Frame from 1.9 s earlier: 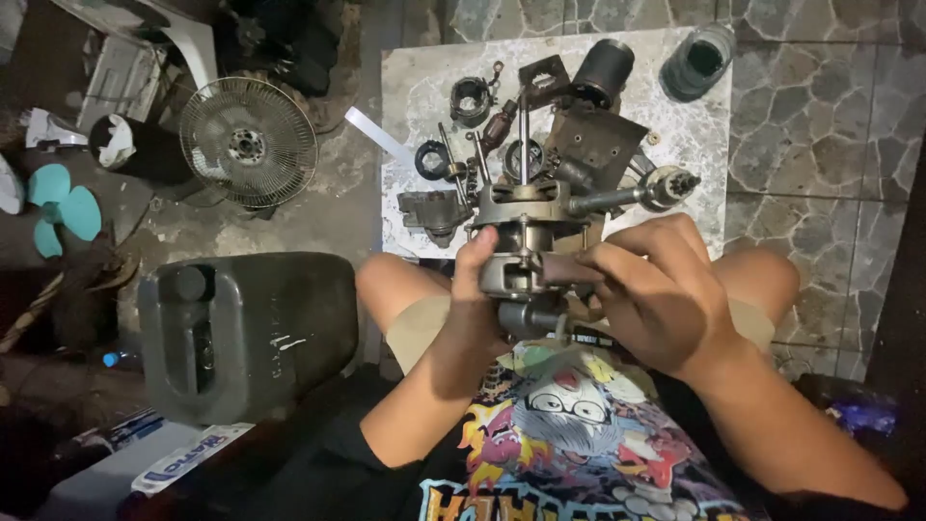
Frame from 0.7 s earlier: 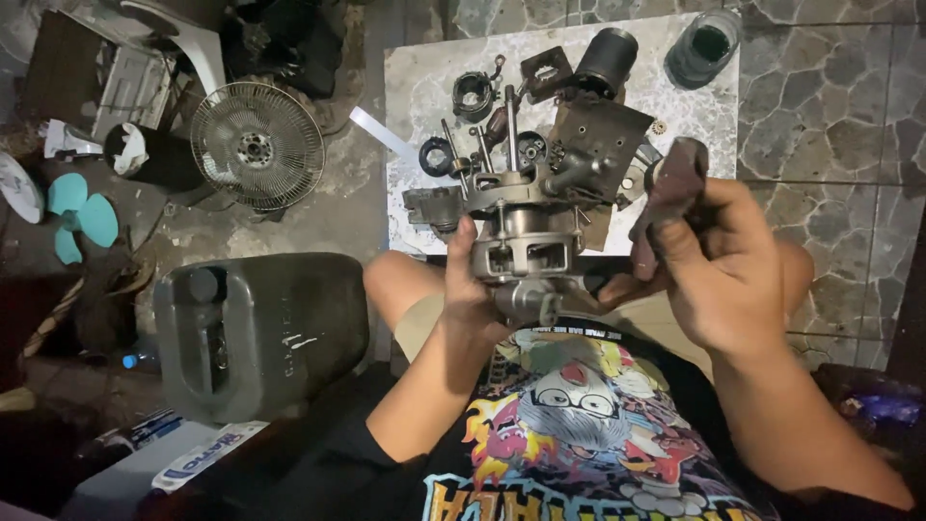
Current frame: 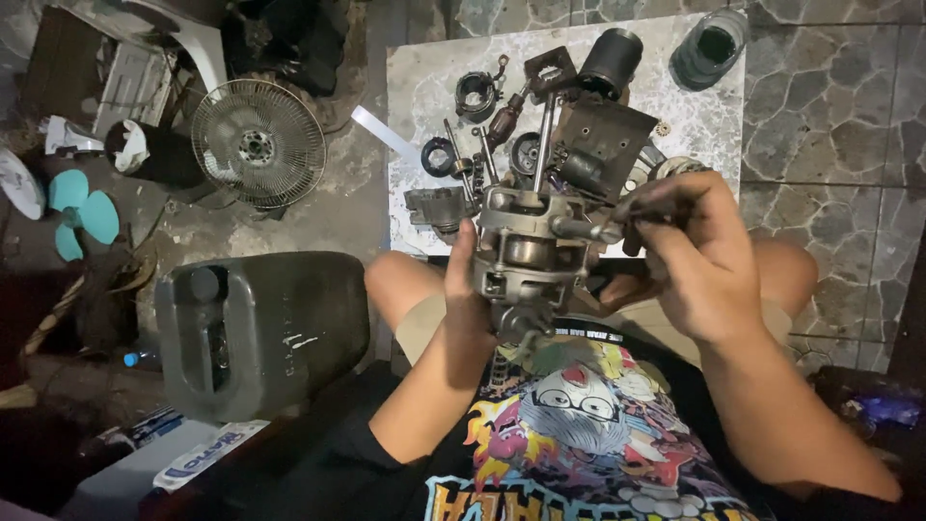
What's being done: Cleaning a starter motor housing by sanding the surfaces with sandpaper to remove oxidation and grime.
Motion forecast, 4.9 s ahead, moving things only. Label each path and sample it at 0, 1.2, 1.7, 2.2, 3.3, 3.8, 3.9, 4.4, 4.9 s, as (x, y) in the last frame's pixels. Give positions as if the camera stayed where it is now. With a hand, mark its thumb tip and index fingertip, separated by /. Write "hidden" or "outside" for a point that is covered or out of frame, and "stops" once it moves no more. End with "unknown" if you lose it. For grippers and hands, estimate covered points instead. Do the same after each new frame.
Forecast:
metal motor housing with shaft: (531, 250) (536, 248) (532, 235) (529, 233) (520, 232) (519, 223) (523, 218) (521, 234) (519, 234)
folded reddish-brown sandpaper: (645, 208) (611, 265) (634, 216) (596, 237) (551, 242) (532, 246) (510, 254) (647, 220) (624, 215)
left hand: (466, 222)/(548, 204) (469, 216)/(545, 204) (477, 198)/(527, 192) (477, 193)/(530, 191) (474, 200)/(512, 180) (476, 209)/(508, 173) (476, 209)/(511, 168) (437, 209)/(529, 187) (462, 209)/(529, 184)
right hand: (649, 225)/(658, 190) (566, 310)/(585, 218) (592, 287)/(617, 175) (617, 249)/(618, 232) (570, 266)/(562, 240) (539, 266)/(533, 242) (529, 290)/(523, 255) (662, 240)/(672, 194) (634, 264)/(637, 206)

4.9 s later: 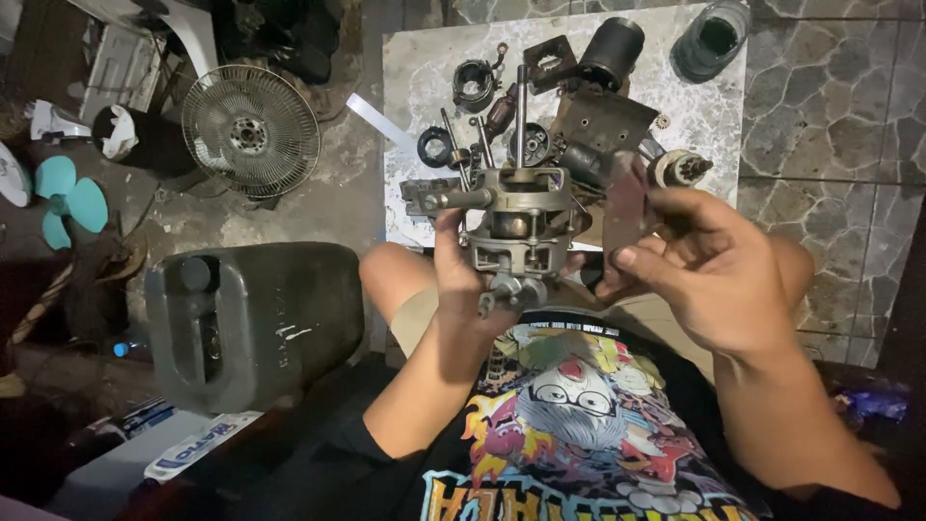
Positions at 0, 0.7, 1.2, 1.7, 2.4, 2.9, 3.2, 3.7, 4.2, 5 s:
folded reddish-brown sandpaper: (625, 210) (599, 251) (542, 270) (524, 297) (527, 305) (631, 227) (524, 277) (666, 179) (640, 258) (564, 255)
left hand: (459, 203)/(528, 177) (454, 204)/(531, 181) (458, 208)/(530, 186) (448, 206)/(515, 182) (452, 209)/(511, 185) (457, 205)/(507, 182) (463, 206)/(511, 185) (446, 211)/(488, 189) (457, 204)/(493, 184) (467, 222)/(493, 203)
right hand: (635, 260)/(639, 200) (606, 255)/(608, 237) (570, 266)/(568, 253) (569, 284)/(553, 265) (564, 306)/(553, 274) (634, 257)/(645, 234) (568, 276)/(558, 258) (669, 229)/(720, 177) (620, 255)/(622, 239) (573, 263)/(573, 244)

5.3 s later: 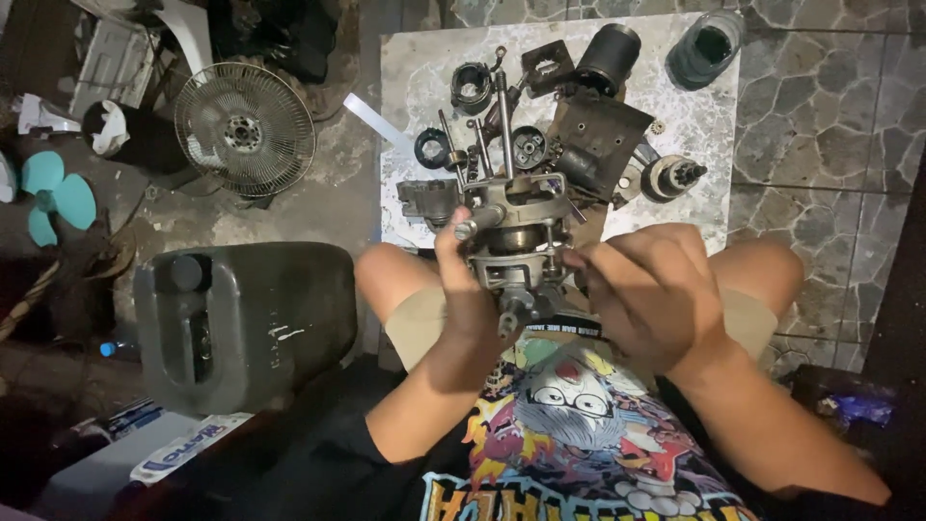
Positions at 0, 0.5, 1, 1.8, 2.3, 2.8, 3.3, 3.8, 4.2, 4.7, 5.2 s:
metal motor housing with shaft: (515, 237) (512, 227) (523, 230) (516, 229) (506, 229) (516, 233) (514, 234) (520, 235) (518, 236) (537, 230) (563, 219)
folded reddish-brown sandpaper: (573, 262) (612, 260) (589, 265) (570, 301) (589, 253) (575, 264) (549, 266) (549, 262) (555, 276) (636, 253) (624, 239)
left hand: (455, 214)/(510, 199) (462, 205)/(514, 185) (482, 220)/(504, 190) (455, 208)/(506, 188) (445, 213)/(509, 185) (465, 222)/(509, 184) (501, 234)/(515, 183) (525, 249)/(513, 181) (539, 260)/(512, 183) (545, 260)/(515, 176) (515, 168)/(516, 134)
right hand: (584, 264)/(577, 246) (609, 253)/(604, 231) (573, 266)/(579, 239) (558, 308)/(547, 283) (587, 261)/(593, 234) (569, 268)/(563, 245) (548, 280)/(542, 258) (558, 278)/(555, 257) (555, 289)/(537, 272) (650, 222)/(653, 197) (633, 210)/(632, 200)

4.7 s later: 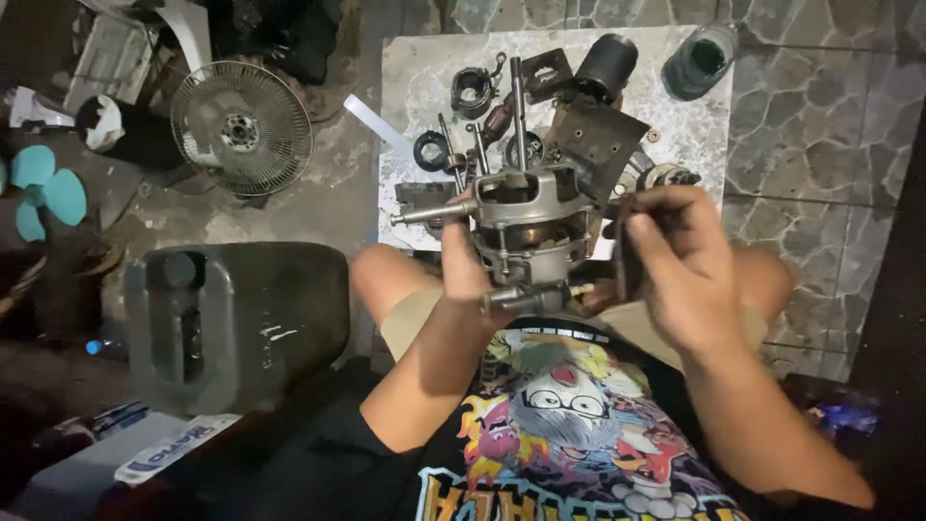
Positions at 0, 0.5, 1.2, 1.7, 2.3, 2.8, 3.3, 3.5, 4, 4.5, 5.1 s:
metal motor housing with shaft: (530, 232) (555, 220) (514, 218) (525, 221) (519, 222) (522, 221) (530, 232) (531, 232) (537, 235) (525, 240) (536, 251)
folded reddish-brown sandpaper: (627, 253) (615, 241) (584, 262) (551, 247) (587, 238) (606, 235) (560, 261) (571, 261) (543, 290) (608, 267) (638, 228)
left hand: (537, 261)/(508, 178) (509, 168)/(510, 136) (474, 209)/(524, 183) (467, 196)/(519, 192) (459, 197)/(526, 187) (466, 194)/(539, 189) (479, 207)/(555, 206) (477, 210)/(544, 202) (492, 211)/(560, 219) (479, 216)/(542, 212) (475, 225)/(527, 210)
right hand: (640, 224)/(643, 200) (623, 213)/(623, 203) (609, 236)/(614, 220) (575, 257)/(561, 233) (606, 250)/(624, 229) (608, 251)/(632, 190) (590, 257)/(585, 241) (596, 268)/(597, 240) (577, 275)/(583, 272) (615, 255)/(620, 235) (641, 252)/(658, 219)

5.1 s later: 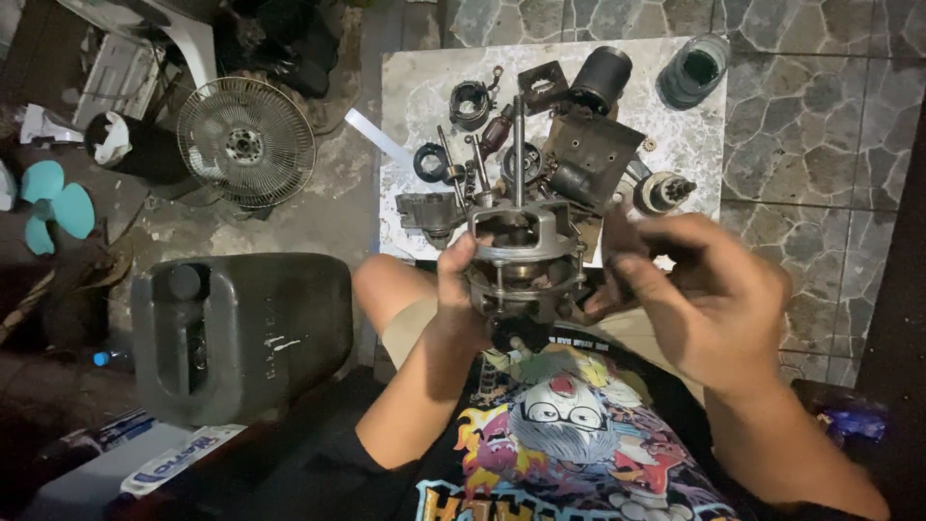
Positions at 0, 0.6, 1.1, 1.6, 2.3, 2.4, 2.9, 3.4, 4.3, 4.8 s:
metal motor housing with shaft: (525, 263) (516, 276) (524, 274) (525, 278) (548, 311) (557, 319) (565, 335) (569, 337) (571, 336) (571, 323)
folded reddish-brown sandpaper: (621, 243) (594, 265) (621, 269) (524, 315) (575, 285) (561, 301) (567, 318) (578, 316) (563, 308) (564, 304)
left hand: (464, 239)/(516, 223) (469, 264)/(533, 242) (521, 323)/(513, 215) (533, 346)/(524, 225) (554, 377)/(550, 242) (559, 379)/(565, 251) (547, 395)/(578, 263) (546, 388)/(582, 255) (555, 385)/(592, 254) (552, 382)/(592, 245)
right hand: (624, 267)/(639, 234) (638, 253)/(621, 251) (646, 267)/(645, 245) (559, 342)/(547, 305) (618, 295)/(605, 274) (596, 312)/(587, 284) (612, 331)/(596, 300) (607, 330)/(597, 303) (606, 315)/(602, 295) (612, 314)/(609, 291)

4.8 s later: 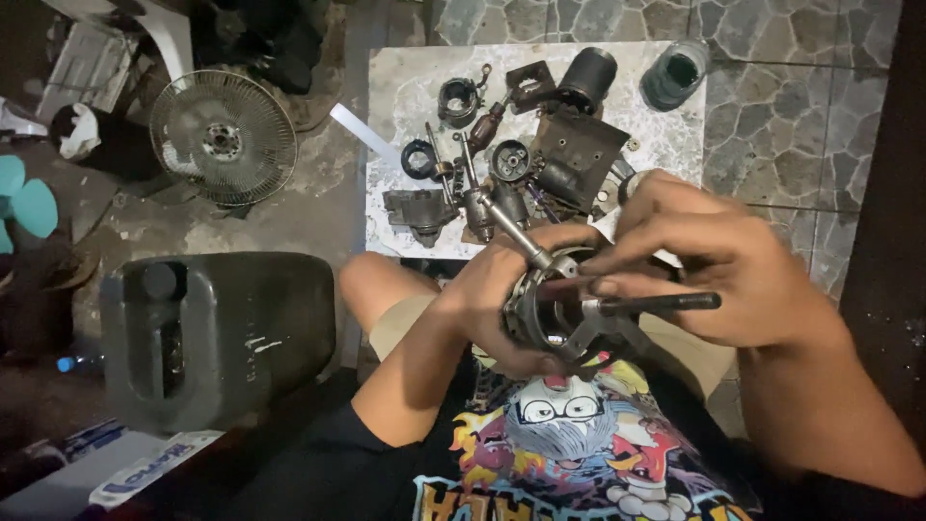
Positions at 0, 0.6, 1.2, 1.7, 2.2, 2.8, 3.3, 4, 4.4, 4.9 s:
metal motor housing with shaft: (570, 310) (562, 273) (548, 258) (530, 231) (513, 240) (531, 251) (548, 271) (539, 266) (544, 261) (534, 252)
folded reddish-brown sandpaper: (564, 289) (665, 204) (588, 230) (685, 229) (650, 191) (625, 186) (616, 230) (552, 272) (567, 315) (539, 289)
left hand: (552, 369)/(590, 231) (562, 332)/(567, 209) (578, 297)/(530, 190) (553, 281)/(503, 171) (463, 224)/(531, 204) (491, 244)/(540, 225) (535, 303)/(541, 211) (556, 313)/(537, 194) (551, 308)/(536, 198) (553, 289)/(541, 198)
right hand: (612, 297)/(608, 275) (683, 213)/(691, 189) (611, 262)/(619, 232) (701, 232)/(707, 202) (644, 227)/(664, 153) (632, 212)/(648, 168) (636, 235)/(638, 214) (594, 267)/(584, 253) (578, 341)/(573, 308) (577, 281)/(559, 256)

